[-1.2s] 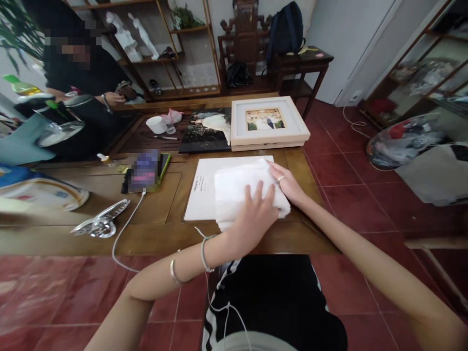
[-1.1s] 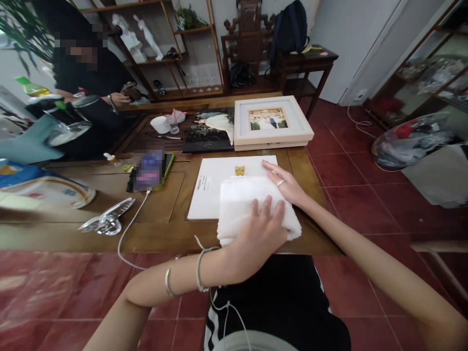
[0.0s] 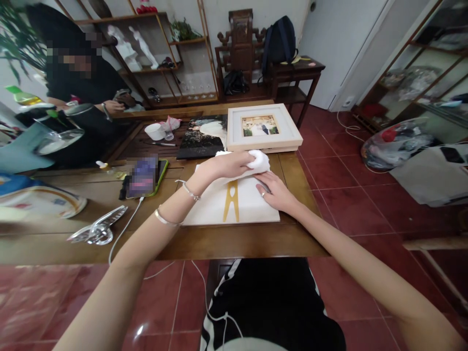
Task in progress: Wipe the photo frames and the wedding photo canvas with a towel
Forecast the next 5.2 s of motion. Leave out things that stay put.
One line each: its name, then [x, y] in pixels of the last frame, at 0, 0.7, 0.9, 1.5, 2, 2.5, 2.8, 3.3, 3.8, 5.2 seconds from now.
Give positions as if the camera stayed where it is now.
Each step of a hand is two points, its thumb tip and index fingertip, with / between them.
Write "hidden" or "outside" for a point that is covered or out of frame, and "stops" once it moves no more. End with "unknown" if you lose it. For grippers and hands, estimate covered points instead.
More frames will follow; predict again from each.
white towel: [245, 162] [216, 221] [217, 206] [223, 190] [217, 214] [218, 169] [214, 202] [211, 193] [198, 174] hidden
left hand: [253, 167]/[249, 173] [227, 243]/[230, 252] [223, 224]/[234, 228] [235, 207]/[242, 208] [223, 236]/[233, 241] [224, 182]/[235, 184] [219, 226]/[231, 231] [216, 212]/[228, 217] [202, 190]/[210, 196] unknown

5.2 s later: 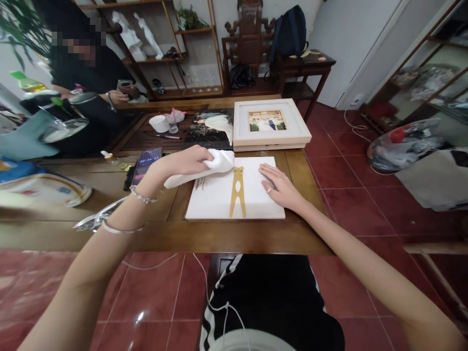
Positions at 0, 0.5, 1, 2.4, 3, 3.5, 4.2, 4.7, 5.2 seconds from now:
white towel: hidden [229, 172] [229, 167] [226, 183] [249, 158] [221, 220] [229, 166] [223, 219] [223, 194]

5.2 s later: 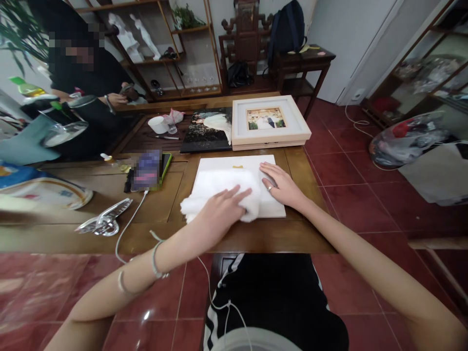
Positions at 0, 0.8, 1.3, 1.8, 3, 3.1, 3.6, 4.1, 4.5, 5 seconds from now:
white towel: [222, 194] [222, 212] [212, 191] [196, 168] [201, 162] [201, 163] [191, 217] [201, 177] [217, 159] [223, 174]
left hand: [230, 210]/[239, 217] [239, 239]/[236, 246] [216, 207]/[227, 212] [209, 186]/[211, 190] [220, 175]/[220, 176] [220, 177]/[219, 179] [211, 235]/[209, 244] [218, 191]/[213, 197] [238, 170]/[227, 176] [241, 193]/[239, 194]

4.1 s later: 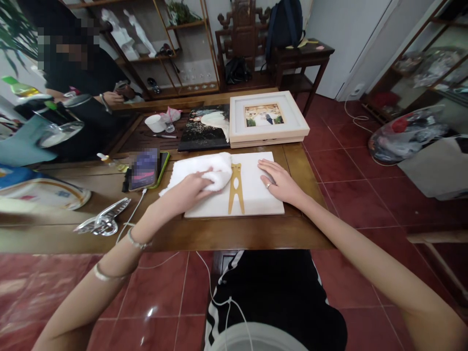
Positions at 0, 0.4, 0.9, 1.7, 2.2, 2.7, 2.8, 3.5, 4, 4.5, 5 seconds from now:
white towel: [199, 175] [215, 156] [221, 172] [223, 165] [232, 163] [231, 207] [233, 216] [256, 152] [233, 165] [233, 221] [229, 164]
left hand: [217, 189]/[212, 195] [237, 167]/[226, 174] [240, 190]/[238, 191] [244, 181]/[238, 184] [258, 176]/[252, 172] [253, 229]/[253, 229] [253, 237]/[253, 237] [274, 156]/[262, 165] [248, 176]/[251, 176] [252, 245]/[254, 247] [238, 181]/[248, 181]

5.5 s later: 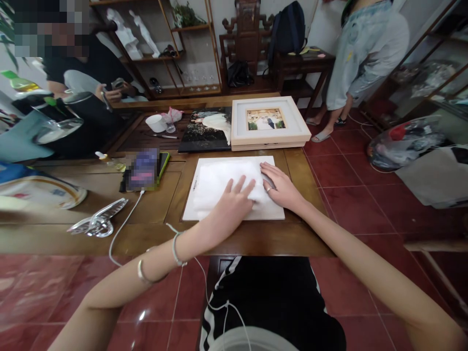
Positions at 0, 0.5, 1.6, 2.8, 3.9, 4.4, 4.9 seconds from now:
white towel: [230, 185] [224, 197] [217, 207] [191, 216] [185, 207] [188, 195] [203, 162]
left hand: [247, 204]/[250, 204] [235, 219]/[242, 223] [230, 229]/[230, 239] [199, 241]/[189, 259] [193, 229]/[192, 239] [202, 212]/[202, 219] [219, 168]/[210, 175]

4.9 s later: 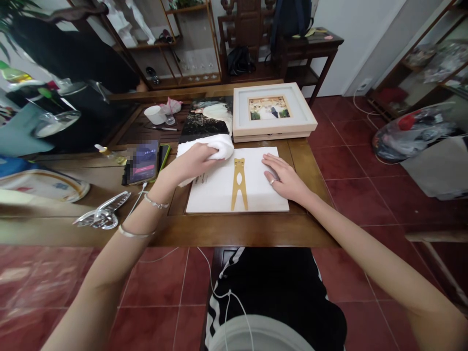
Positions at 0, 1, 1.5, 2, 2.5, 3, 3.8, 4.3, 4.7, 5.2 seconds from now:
white towel: [205, 154] [232, 200] [234, 158] [233, 166] [235, 199] [244, 169] [227, 177] [259, 150] [231, 154] [223, 205]
left hand: [221, 160]/[212, 167] [244, 223]/[248, 227] [252, 169]/[253, 167] [247, 178]/[252, 180] [248, 221]/[255, 225] [260, 186]/[264, 189] [231, 191]/[244, 194] [265, 162]/[269, 165] [238, 162]/[245, 164] [241, 219]/[245, 223]
right hand: [266, 173]/[258, 162] [268, 171]/[257, 162] [267, 172]/[258, 160] [266, 172]/[257, 162] [268, 173]/[257, 162] [272, 160]/[264, 149] [264, 175]/[256, 163] [265, 174]/[259, 171] [264, 175]/[255, 162] [263, 175]/[257, 163]

